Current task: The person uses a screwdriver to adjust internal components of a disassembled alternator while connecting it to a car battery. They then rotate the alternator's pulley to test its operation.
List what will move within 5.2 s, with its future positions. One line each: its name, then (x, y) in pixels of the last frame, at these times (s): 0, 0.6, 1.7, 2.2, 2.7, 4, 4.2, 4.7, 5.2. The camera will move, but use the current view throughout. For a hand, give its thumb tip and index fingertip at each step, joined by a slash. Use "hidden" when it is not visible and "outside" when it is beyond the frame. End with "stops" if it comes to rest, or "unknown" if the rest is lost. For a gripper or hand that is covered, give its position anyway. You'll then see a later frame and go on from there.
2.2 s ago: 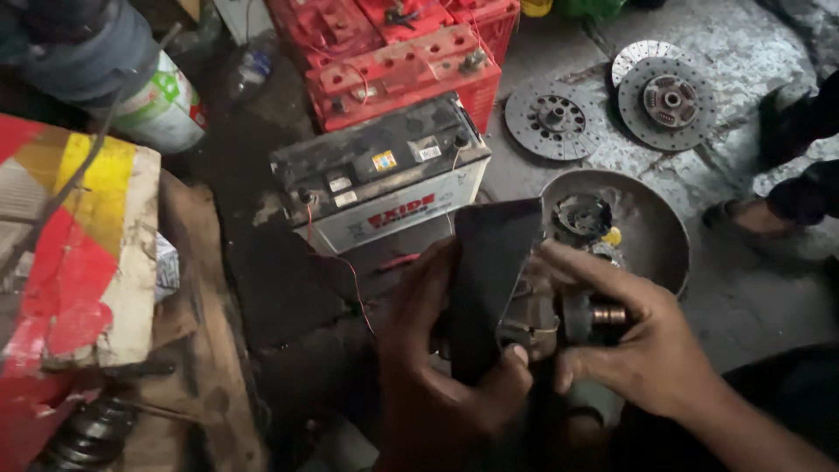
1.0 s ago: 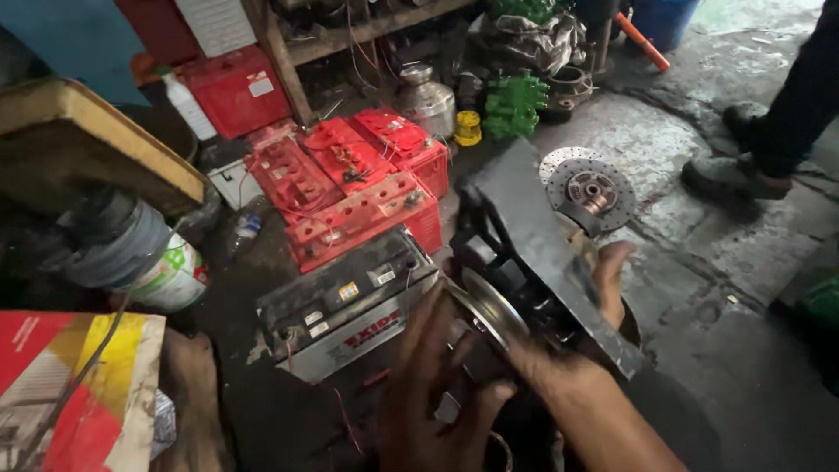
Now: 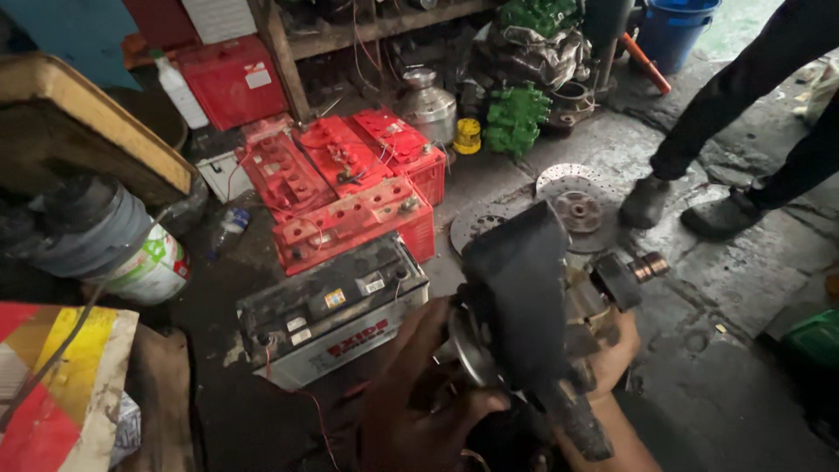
alternator rotor with black housing and pulley: (535, 311) (516, 297) (535, 284) (523, 288) (515, 297) (535, 289) (540, 285) (515, 297) (499, 304)
left hand: (500, 401)/(458, 306) (471, 352)/(439, 290) (449, 345)/(430, 289) (441, 326)/(465, 317) (441, 347)/(452, 306) (466, 362)/(437, 289) (455, 348)/(440, 291) (430, 316)/(466, 349) (421, 329)/(448, 343)
right hand: (625, 285)/(575, 265) (608, 281)/(562, 257) (573, 268)/(531, 244) (585, 263)/(535, 245) (596, 261)/(533, 245) (588, 264)/(545, 246) (567, 254)/(521, 242) (557, 249)/(508, 245) (582, 263)/(533, 261)

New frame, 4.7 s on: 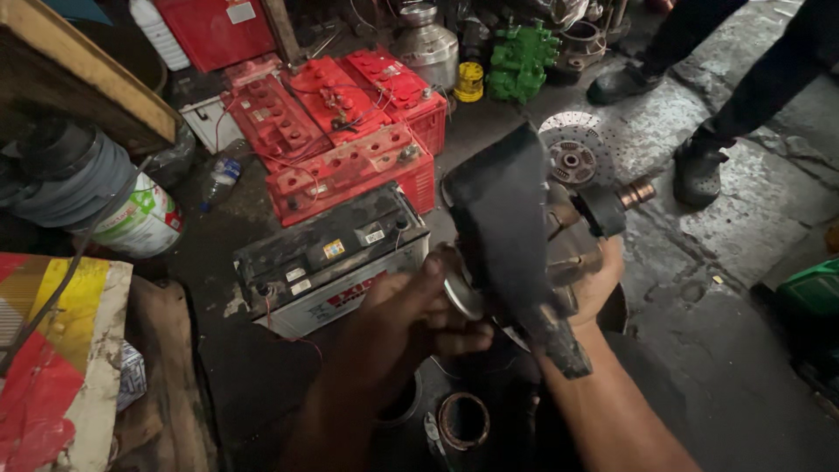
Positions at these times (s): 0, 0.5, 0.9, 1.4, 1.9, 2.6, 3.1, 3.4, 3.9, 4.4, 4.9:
alternator rotor with black housing and pulley: (519, 243) (501, 251) (508, 240) (491, 238) (492, 239) (500, 239) (494, 242) (499, 242) (500, 244) (491, 246) (485, 246)
left hand: (431, 261)/(467, 295) (421, 276)/(448, 290) (459, 308)/(465, 267) (449, 310)/(460, 271) (472, 320)/(418, 236) (483, 319)/(427, 232) (474, 327)/(425, 235) (472, 327)/(434, 242) (446, 309)/(446, 314) (414, 285)/(445, 321) (403, 261)/(458, 303)
right hand: (565, 193)/(513, 188) (588, 210)/(537, 208) (597, 212)/(542, 193) (599, 200)/(506, 177) (585, 205)/(516, 194) (589, 202)/(537, 197) (594, 204)/(527, 198) (583, 215)/(524, 204) (581, 217)/(523, 208) (576, 222)/(527, 218) (572, 222)/(512, 202)

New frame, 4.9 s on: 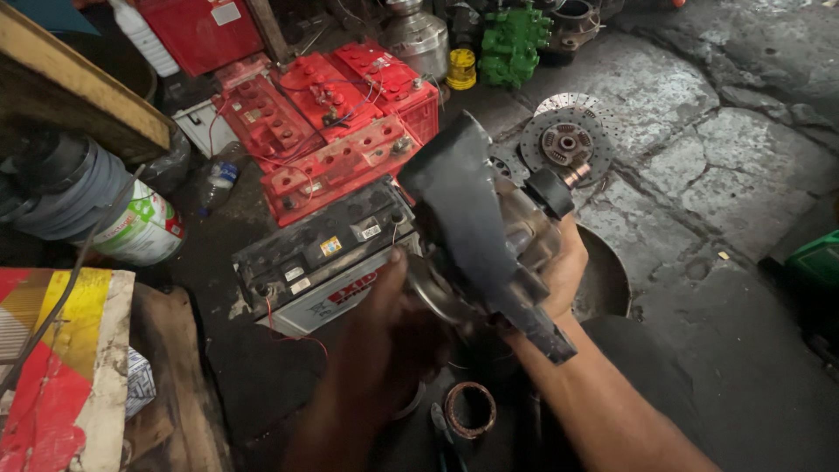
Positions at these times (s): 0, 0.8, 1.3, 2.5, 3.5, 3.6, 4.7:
alternator rotor with black housing and pulley: (480, 233) (499, 223) (515, 217) (449, 251) (431, 282) (432, 283) (472, 327)
left hand: (396, 253)/(454, 292) (450, 293)/(414, 239) (482, 329)/(430, 269) (420, 338)/(396, 289) (453, 326)/(406, 275) (455, 331)/(406, 283) (493, 377)/(466, 294)
right hand: (569, 203)/(506, 187) (524, 191)/(454, 181) (530, 196)/(466, 186) (518, 210)/(467, 200) (525, 218)/(486, 217) (517, 225)/(491, 217) (545, 182)/(440, 210)

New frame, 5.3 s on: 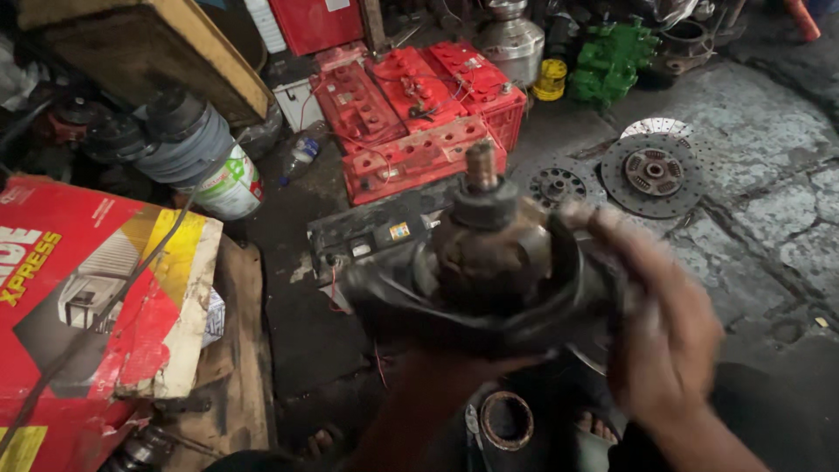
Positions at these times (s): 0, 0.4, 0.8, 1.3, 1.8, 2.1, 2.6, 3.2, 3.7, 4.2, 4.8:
alternator rotor with black housing and pulley: (482, 273) (489, 275) (501, 263) (507, 263) (512, 266) (504, 264) (566, 314) (508, 258) (484, 274) (444, 363) (447, 398)
left hand: (548, 347)/(527, 265) (527, 343)/(505, 267) (541, 363)/(530, 290) (537, 369)/(523, 295) (535, 363)/(469, 236) (528, 360)/(457, 241) (552, 418)/(529, 313) (525, 343)/(500, 265) (504, 339)/(499, 282) (452, 400)/(447, 414) (434, 425)/(411, 424)
right hand: (642, 256)/(617, 196) (584, 217)/(593, 187) (693, 241)/(597, 204) (606, 270)/(654, 226) (560, 229)/(568, 213) (652, 296)/(624, 257) (725, 196)/(600, 185) (782, 177)/(717, 244) (595, 209)/(517, 230) (498, 344)/(479, 360) (491, 390)/(474, 408)

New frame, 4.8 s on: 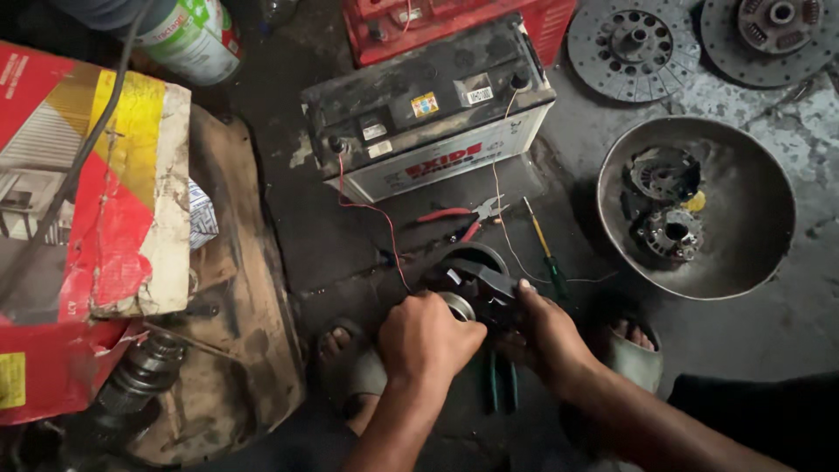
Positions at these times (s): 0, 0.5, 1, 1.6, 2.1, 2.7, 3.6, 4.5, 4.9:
alternator rotor with black housing and pulley: (475, 295) (477, 294) (473, 315) (548, 226) (660, 154) (680, 86) (640, 41) (551, 68) (552, 65)
left hand: (463, 325)/(435, 322) (456, 321)/(438, 298) (482, 288)/(437, 251) (499, 304)/(508, 243) (714, 312)/(706, 190) (737, 210)/(734, 119) (642, 181)/(638, 172) (637, 239)/(626, 154) (645, 241)/(626, 123)
right hand: (524, 286)/(502, 303) (510, 291)/(510, 289) (509, 321)/(490, 284) (656, 190)/(587, 271) outside/(699, 159) outside (821, 134)/(636, 66) (702, 225)/(646, 120) (660, 159)/(591, 144)

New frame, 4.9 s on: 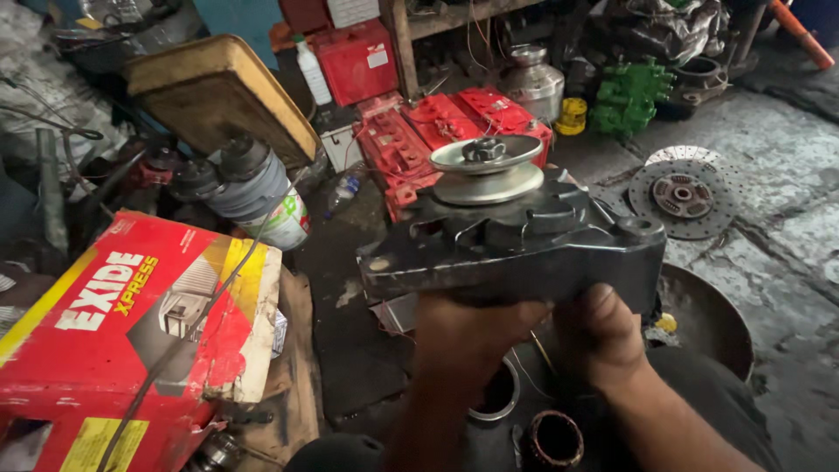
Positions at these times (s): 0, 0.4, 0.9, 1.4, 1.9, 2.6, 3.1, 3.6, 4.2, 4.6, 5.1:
alternator rotor with black housing and pulley: (509, 239) (513, 229) (529, 242) (508, 248) (511, 249) (538, 246) (490, 245) (520, 235) (497, 242) (555, 246) (546, 235)
left hand: (546, 305)/(530, 258) (561, 291)/(548, 259) (576, 302)/(557, 277) (548, 291)/(508, 262) (556, 314)/(473, 268) (587, 322)/(575, 311) (538, 295)/(457, 266) (593, 298)/(528, 237) (546, 297)/(516, 264) (608, 315)/(578, 256) (602, 306)/(574, 249)
right hand: (592, 288)/(553, 284) (604, 270)/(565, 246) (671, 284)/(586, 246) (536, 347)/(577, 266) (542, 362)/(595, 233) (678, 292)/(606, 250) (558, 355)/(563, 320) (634, 247)/(569, 223) (638, 253)/(619, 202) (649, 210)/(572, 200) (690, 306)/(709, 214)

